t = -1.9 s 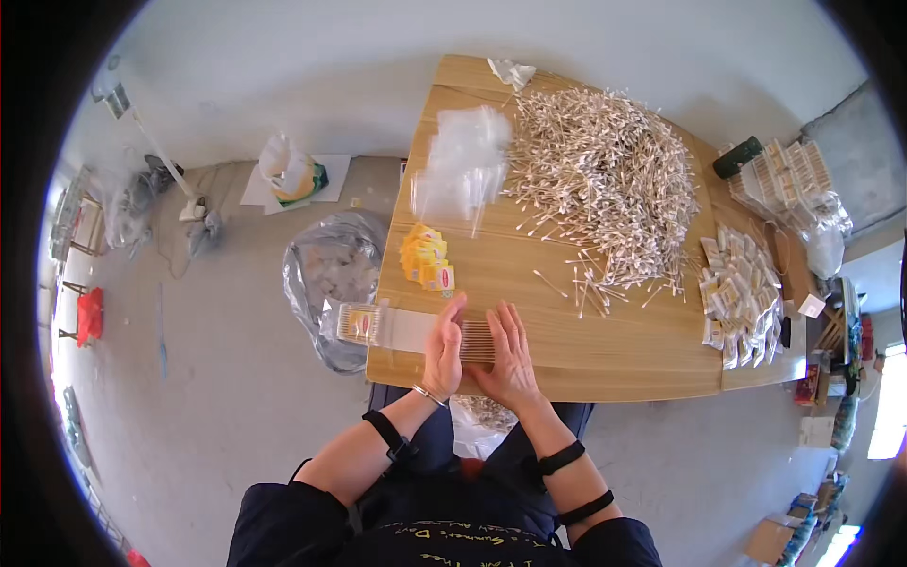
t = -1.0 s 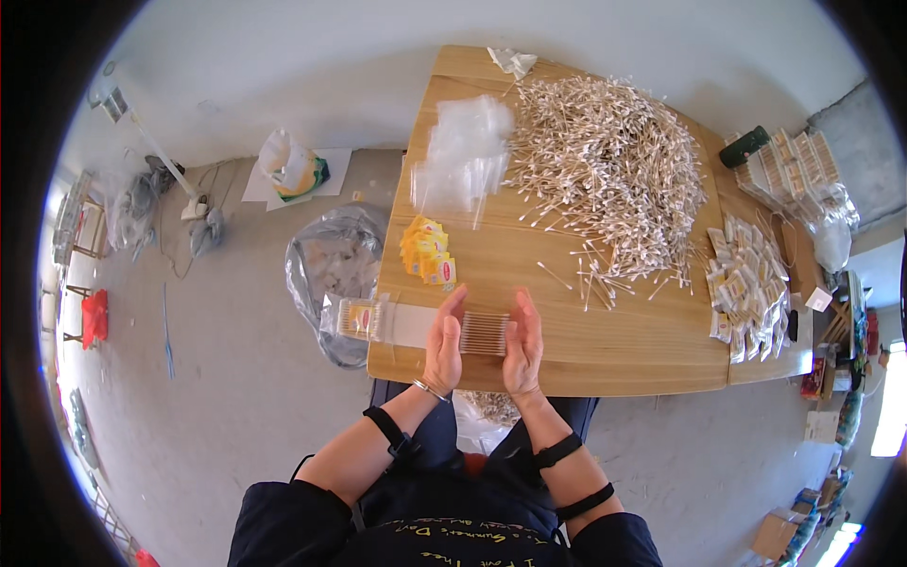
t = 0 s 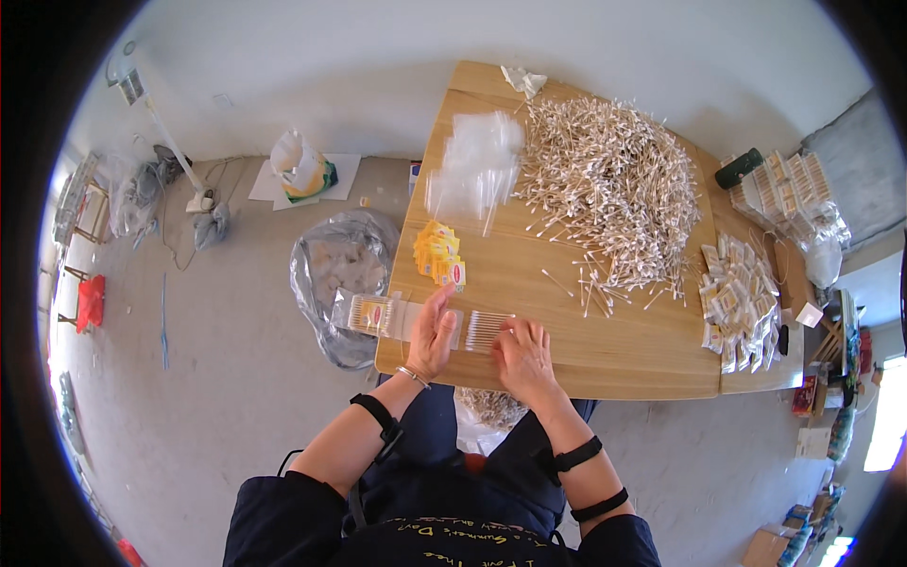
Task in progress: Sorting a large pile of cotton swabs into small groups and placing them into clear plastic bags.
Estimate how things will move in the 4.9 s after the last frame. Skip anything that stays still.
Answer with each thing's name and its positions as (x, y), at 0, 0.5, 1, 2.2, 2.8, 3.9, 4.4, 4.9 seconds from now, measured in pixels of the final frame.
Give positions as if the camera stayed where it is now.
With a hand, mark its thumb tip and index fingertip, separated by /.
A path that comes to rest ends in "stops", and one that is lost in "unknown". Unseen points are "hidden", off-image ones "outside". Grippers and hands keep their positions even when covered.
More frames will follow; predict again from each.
right hand: (500, 355)/(498, 347) (504, 394)/(511, 383) (493, 346)/(511, 317) (506, 318)/(510, 299) (492, 311)/(491, 306) (491, 337)/(516, 303) (460, 365)/(499, 314) (469, 359)/(499, 309)

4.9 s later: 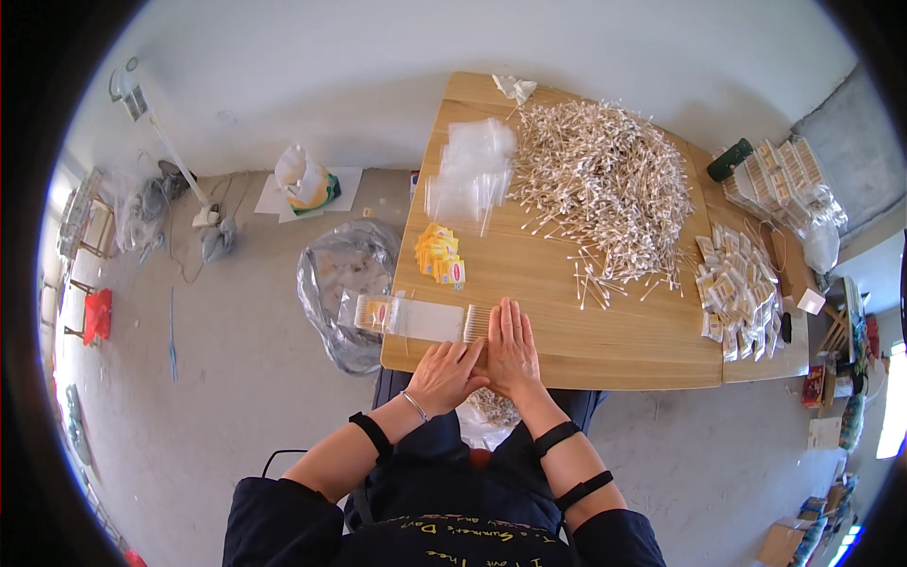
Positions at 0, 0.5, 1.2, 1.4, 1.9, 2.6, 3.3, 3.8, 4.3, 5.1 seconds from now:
left hand: (484, 382)/(480, 340) (491, 379)/(480, 333) (498, 373)/(482, 328) (498, 368)/(480, 324) (498, 364)/(481, 322) (501, 355)/(478, 316) (497, 349)/(479, 312) (478, 308)/(475, 302) (459, 316)/(462, 296) (458, 314)/(466, 296)

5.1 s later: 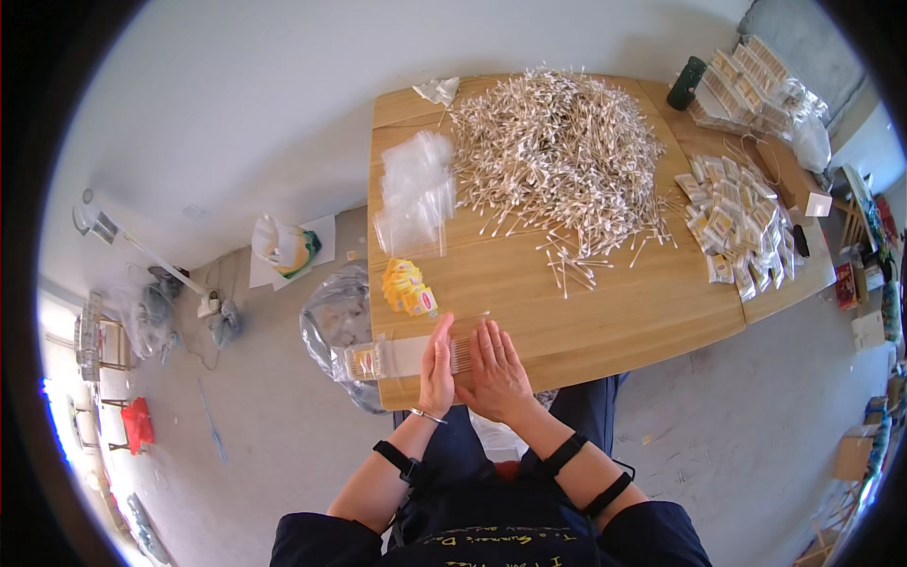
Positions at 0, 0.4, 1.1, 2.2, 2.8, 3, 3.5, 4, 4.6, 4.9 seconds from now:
aligned bunch of cotton swabs: (462, 356) (461, 356) (415, 356) (412, 356) (401, 360) (401, 359) (401, 358) (385, 360) hidden hidden
clear swab bag with yellow label: (366, 361) (366, 361) (366, 361) (371, 361) (385, 361) (383, 362) (377, 363) stops
left hand: (440, 341)/(448, 318) (436, 344)/(445, 320) (384, 346)/(397, 323) (369, 352)/(349, 329) (363, 347)/(370, 332) unknown
right hand: (455, 385)/(477, 333) (456, 382)/(477, 334) (413, 386)/(426, 342) (411, 387)/(427, 338) (402, 394)/(414, 342) unknown

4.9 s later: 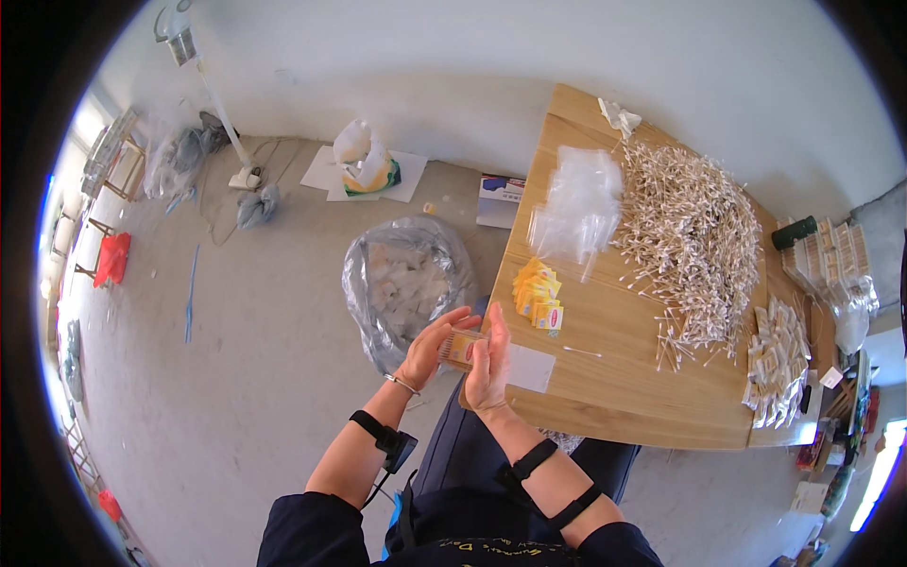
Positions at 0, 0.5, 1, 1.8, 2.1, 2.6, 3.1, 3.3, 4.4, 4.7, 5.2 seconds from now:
loose bunch of cotton swabs: hidden hidden (593, 374) (617, 363) (619, 367) (617, 372) (609, 374) (608, 377) (622, 385) (626, 383) (607, 384)
left hand: (451, 326)/(468, 310) (439, 320)/(450, 306) (555, 365)/(564, 356) (577, 380)/(583, 374) (590, 347)/(592, 341) (580, 362)/(586, 355) (565, 360)/(578, 351) (560, 356)/(571, 350) (585, 372)/(590, 360) (587, 390)/(594, 368) (586, 385)/(595, 357)
right hand: (481, 340)/(491, 312) (463, 339)/(474, 308) (576, 366)/(581, 356) (595, 374)/(597, 368) (595, 376)/(597, 372) (597, 380)/(598, 373) (600, 381)/(606, 365) (604, 381)/(606, 374) (624, 378)/(625, 373) (631, 367)/(633, 363) (596, 362)/(595, 356)

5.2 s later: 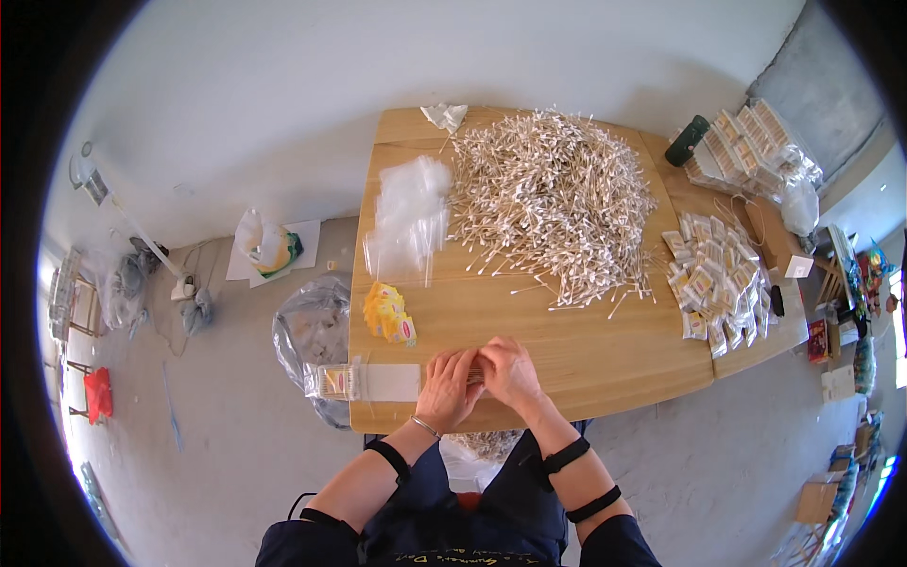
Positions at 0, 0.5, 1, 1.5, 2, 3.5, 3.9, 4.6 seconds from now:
left hand: (481, 382)/(475, 353) (478, 336)/(476, 318) (496, 276)/(492, 272) (482, 289)/(482, 290) (480, 341)/(476, 333) (484, 385)/(481, 347) (455, 359)/(452, 337) (449, 356)/(451, 339)
right hand: (487, 356)/(482, 351) (491, 339)/(490, 336) (505, 356)/(503, 350) (499, 357)/(499, 351) (508, 352)/(512, 332) (528, 343)/(531, 325) (471, 396)/(487, 352) (464, 403)/(484, 353)

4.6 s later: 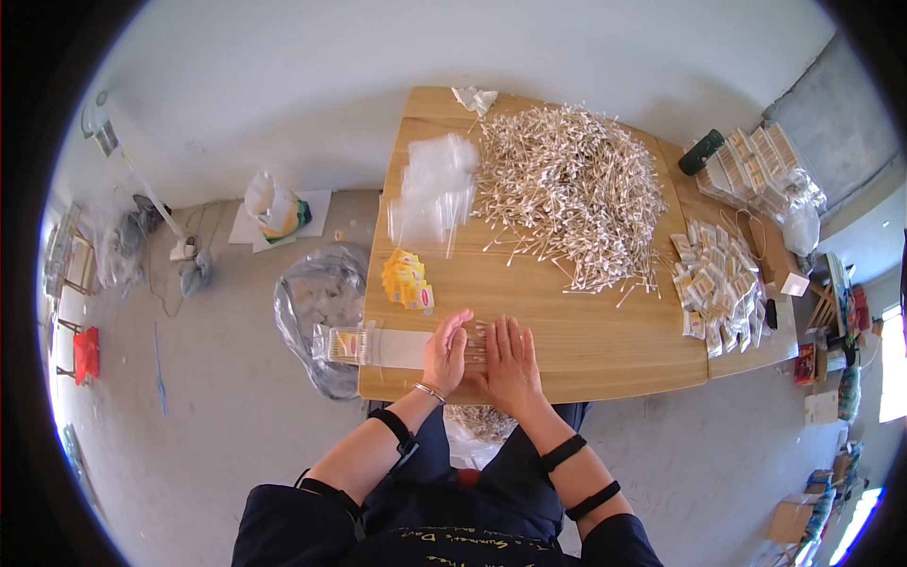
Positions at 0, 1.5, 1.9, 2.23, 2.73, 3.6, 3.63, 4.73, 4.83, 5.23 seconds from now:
right hand: (470, 377)/(494, 330) (499, 334)/(500, 332) (501, 371)/(503, 365) (495, 369)/(508, 339) (474, 373)/(497, 328) (473, 364)/(490, 320) (474, 363)/(489, 320) (507, 337)/(503, 327) (502, 335)/(500, 329) (500, 332)/(502, 323)

